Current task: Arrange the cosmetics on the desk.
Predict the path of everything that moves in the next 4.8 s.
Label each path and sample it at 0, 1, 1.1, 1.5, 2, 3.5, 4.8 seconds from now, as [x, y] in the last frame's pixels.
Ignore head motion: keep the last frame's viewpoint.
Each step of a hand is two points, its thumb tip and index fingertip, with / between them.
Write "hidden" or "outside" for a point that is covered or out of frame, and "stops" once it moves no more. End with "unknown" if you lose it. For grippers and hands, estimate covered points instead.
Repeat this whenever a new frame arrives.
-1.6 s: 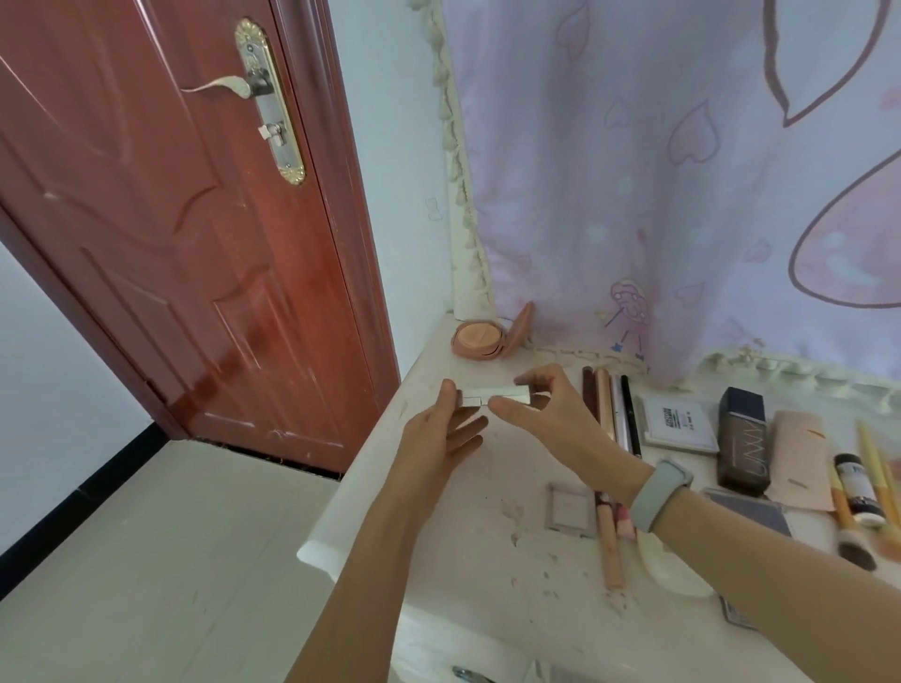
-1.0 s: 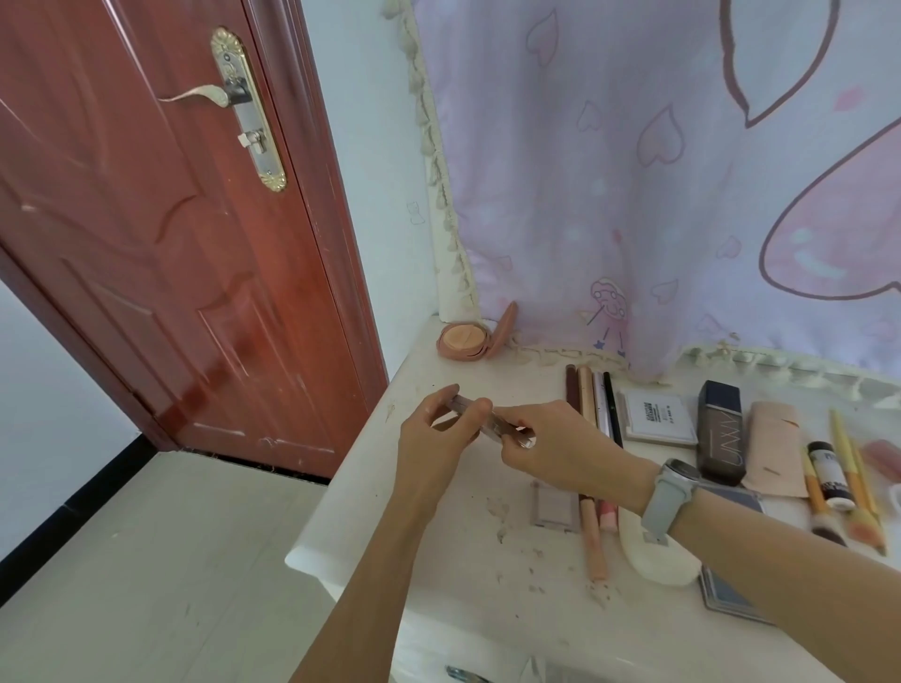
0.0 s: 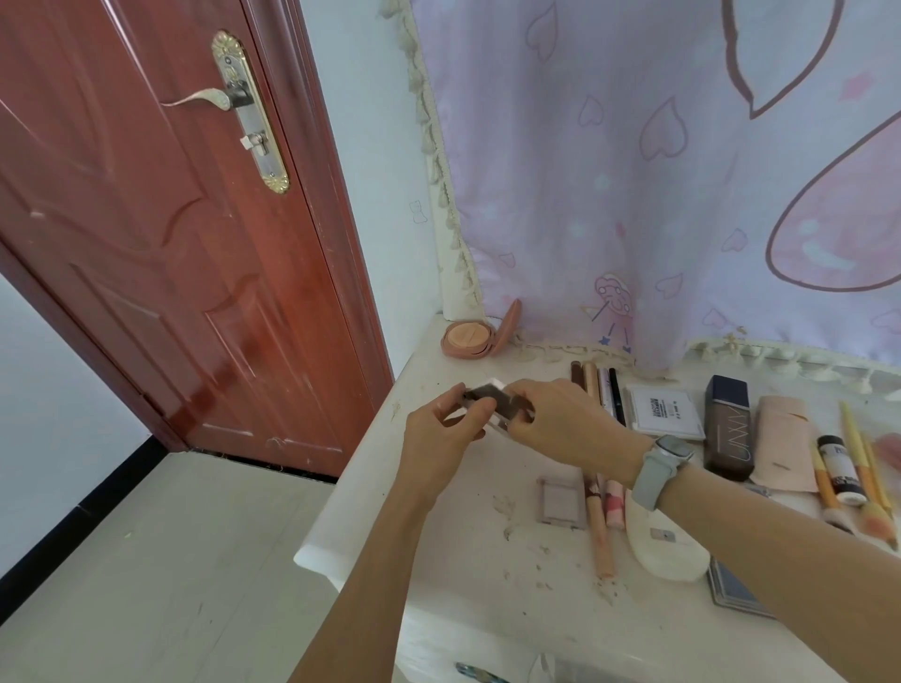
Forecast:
silver eyeshadow palette: [493, 403] [474, 404] [468, 395] [460, 373] [453, 375] stops
dark red slim tube: [577, 375] [577, 375] [577, 375] [577, 375] [577, 375] [517, 467] [468, 461]
red wand with white cap: hidden hidden hidden hidden hidden [557, 437] [532, 436]
left hand: [491, 400]/[467, 379] [484, 430]/[475, 398] [464, 414]/[458, 390] [451, 391]/[454, 368] [458, 412]/[429, 366] [533, 469]/[515, 480] [482, 460]/[473, 463]
right hand: [507, 411]/[500, 410] [510, 379]/[513, 396] [500, 378]/[497, 391] [490, 370]/[488, 378] [538, 397]/[540, 376] [542, 420]/[541, 437] [536, 429]/[514, 422]

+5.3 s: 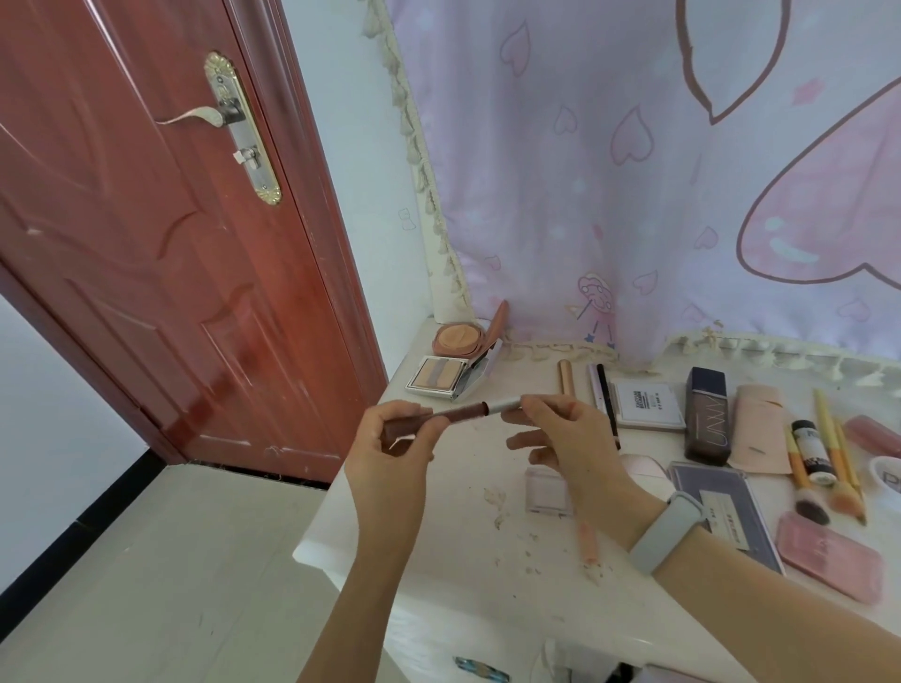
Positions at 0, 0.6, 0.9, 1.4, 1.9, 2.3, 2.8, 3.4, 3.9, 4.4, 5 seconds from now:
dark red slim tube: [436, 418] [433, 423] [416, 429] [380, 454] [384, 471] [381, 474] [380, 476] [386, 487] stops
red wand with white cap: [507, 406] [519, 410] [550, 394] [494, 424] [412, 465] [396, 481] [404, 483] stops
gold mascara tube: [567, 377] [567, 377] [567, 377] [567, 377] [567, 377] [567, 377] [577, 370] [588, 362] [568, 498] [581, 504] [489, 419]
mascara wand with gold cap: hidden hidden hidden hidden hidden hidden hidden [542, 368] [532, 521] [526, 520] [516, 484]
left hand: [440, 419]/[424, 405] [405, 408]/[406, 425] [380, 430]/[378, 443] [365, 472]/[366, 464] [379, 494]/[377, 488] [379, 501]/[379, 491] [380, 496]/[369, 481] [459, 445]/[440, 412] [577, 504]/[581, 505] [572, 505]/[575, 505] [491, 431]/[520, 431]
right hand: [521, 398]/[514, 399] [534, 393]/[518, 400] [563, 372]/[553, 387] [508, 433]/[495, 438] [427, 463]/[433, 456] [410, 485]/[414, 458] [522, 405]/[532, 380] [611, 332]/[609, 341] [582, 459]/[561, 465] [578, 440]/[554, 438] [599, 422]/[576, 414]

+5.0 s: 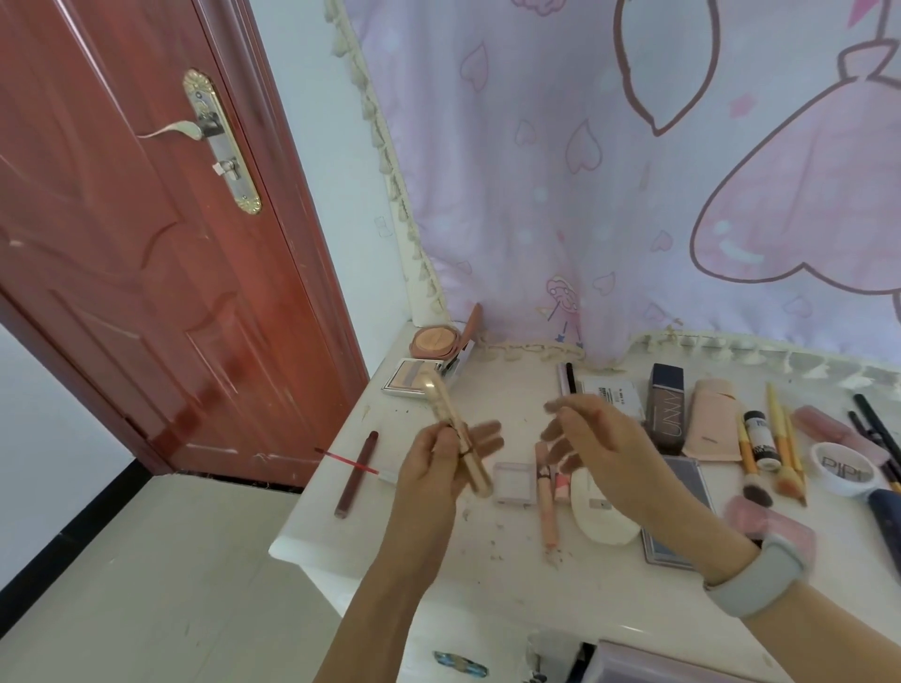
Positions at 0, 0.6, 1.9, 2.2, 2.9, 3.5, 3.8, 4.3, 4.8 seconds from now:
gold mascara tube: [446, 411] [458, 437] [459, 477] [447, 484] [436, 486] [422, 492] [420, 491] [425, 472] [425, 472]
mascara wand with gold cap: [476, 473] [529, 425] [527, 448] [544, 429] [517, 422] [456, 491] [456, 489] [461, 498] [461, 498]
left hand: [452, 424]/[480, 424] [472, 445]/[450, 428] [462, 471]/[458, 491] [447, 475]/[445, 496] [437, 495]/[426, 505] [435, 510]/[419, 506] stops
right hand: [554, 414]/[534, 407] [537, 405]/[523, 417] [523, 421]/[511, 439] [553, 403]/[539, 417] [527, 434]/[519, 424] [471, 504]/[484, 509] [463, 512]/[480, 515] [525, 428]/[526, 411] [527, 438]/[526, 431]

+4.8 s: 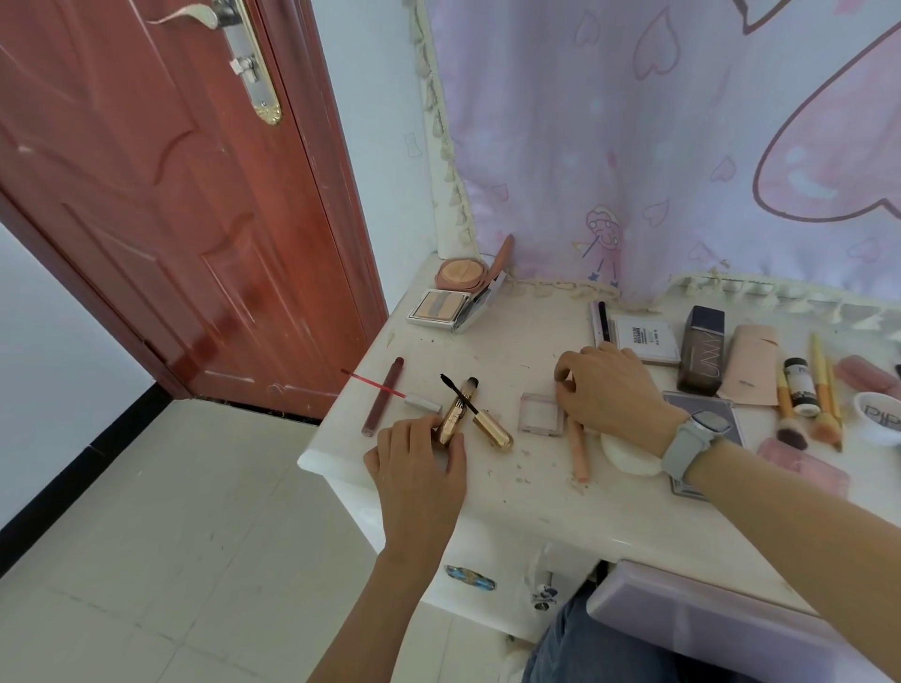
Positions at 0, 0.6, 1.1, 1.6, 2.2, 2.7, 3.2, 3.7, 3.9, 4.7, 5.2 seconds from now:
peach lip gloss tube: [579, 449] [572, 401] [544, 391] [521, 407] [506, 416] [399, 346] [423, 317] [427, 325] stops
lip gloss applicator with brown cap: hidden [596, 351] [589, 369] [580, 384] [573, 393] [591, 295] [460, 309] [448, 320] [449, 319] [456, 312] [456, 312]
small clear square compact: [542, 414] [542, 414] [542, 414] [542, 414] [542, 414] [542, 414] [542, 414] [542, 402] [542, 398] [543, 379] [567, 354]
left hand: [457, 438]/[440, 427] [544, 411]/[520, 371] [528, 363]/[539, 400] [553, 397]/[536, 417] [518, 404]/[516, 430] [407, 328]/[416, 346] [427, 315]/[427, 321] [432, 325]/[435, 321] [434, 325]/[439, 321] [423, 323]/[431, 308] [562, 398]/[533, 319]
right hand: [558, 371]/[555, 365] [594, 320]/[586, 340] [593, 344]/[598, 354] [586, 356]/[575, 361] [567, 398]/[538, 383] [604, 308]/[589, 291] [455, 323]/[460, 334] [449, 329]/[451, 333] [446, 325]/[448, 329] [524, 395]/[504, 349] [584, 333]/[552, 331]

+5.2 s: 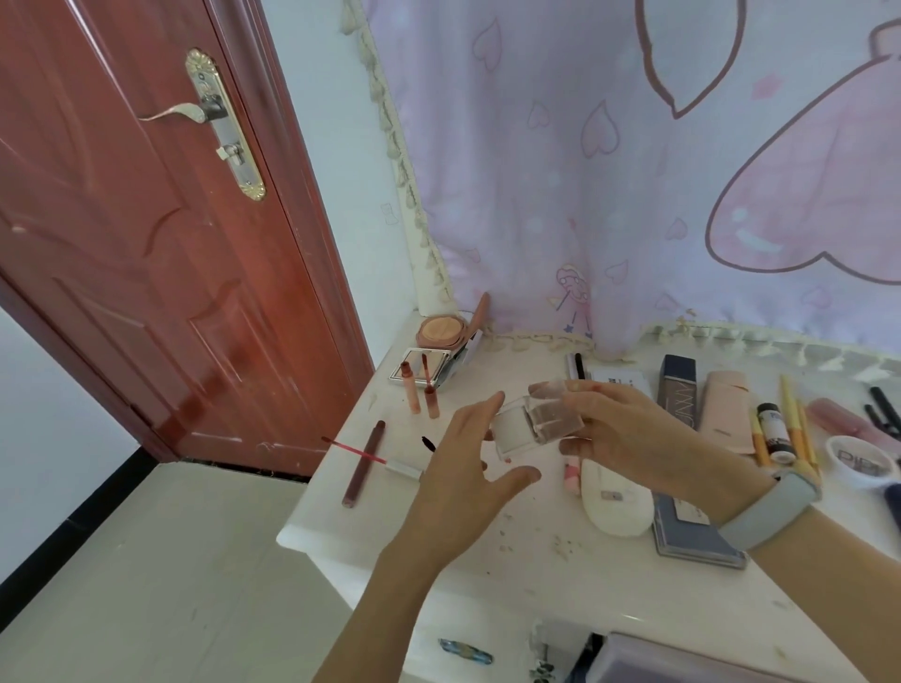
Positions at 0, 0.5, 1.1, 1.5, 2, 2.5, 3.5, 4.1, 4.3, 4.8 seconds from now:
small clear square compact: [532, 425] [494, 417] [462, 403] [479, 417] stops
pink lipstick with silver barrel: [573, 475] [573, 475] [573, 475] [573, 475] [573, 475] [573, 475] [601, 403] [573, 438] [541, 438] [510, 371]
pink lipstick cap: hidden hidden hidden hidden hidden hidden [571, 434] [547, 446] [519, 448] [365, 423]
left hand: [538, 462]/[505, 383] [490, 438]/[471, 382] [447, 423]/[435, 372] [465, 413]/[454, 381] [430, 429]/[433, 407] [451, 442]/[452, 415] [577, 452]/[560, 413] [567, 449]/[554, 443] [547, 448]/[521, 455] [375, 418]/[392, 401]
right hand: [552, 397]/[523, 395] [521, 401]/[513, 410] [496, 387]/[491, 395] [517, 408]/[513, 420] [500, 411]/[502, 423] [536, 392]/[535, 407] [605, 366]/[570, 416] [562, 414]/[570, 427] [533, 416]/[539, 430] [532, 379]/[531, 378]

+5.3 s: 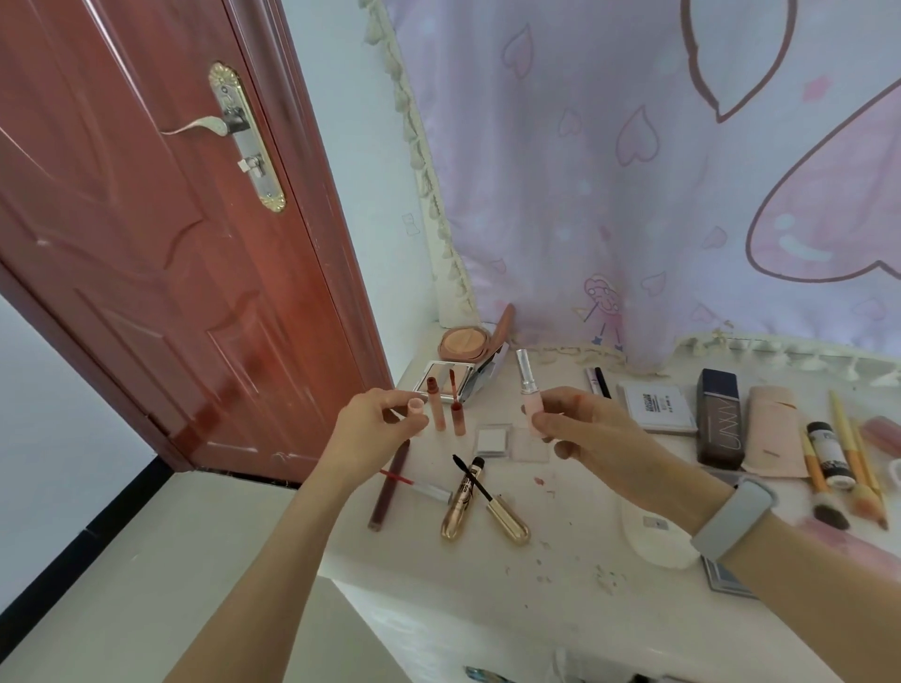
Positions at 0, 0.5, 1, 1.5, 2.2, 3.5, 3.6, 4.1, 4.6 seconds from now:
pink lipstick with silver barrel: [529, 389] [447, 417] [435, 427] [436, 428] hidden [448, 433] stops
pink lipstick cap: [415, 408] [419, 434] [417, 436] [419, 436] hidden [432, 446] stops
slim silver tube: [591, 380] [591, 380] [591, 380] [591, 380] [591, 380] [645, 587] [637, 578] [620, 584] [511, 541]
thin wand with silver cap: hidden hidden hidden hidden hidden [699, 564] [700, 553] [684, 569] [728, 497]
left hand: [426, 405]/[436, 400] [422, 422]/[426, 415] [416, 421]/[420, 412] [423, 421]/[418, 400] [454, 434]/[457, 418] [692, 589]/[672, 566] [684, 584]/[663, 562] [671, 591]/[651, 568] [532, 534]/[542, 548]
right hand: [530, 418]/[518, 409] [439, 418]/[442, 413] [430, 424]/[437, 416] [427, 431]/[442, 419] [582, 405]/[580, 379] [706, 534]/[695, 542] [716, 537]/[706, 522] [681, 532]/[672, 562] [758, 480]/[728, 484]

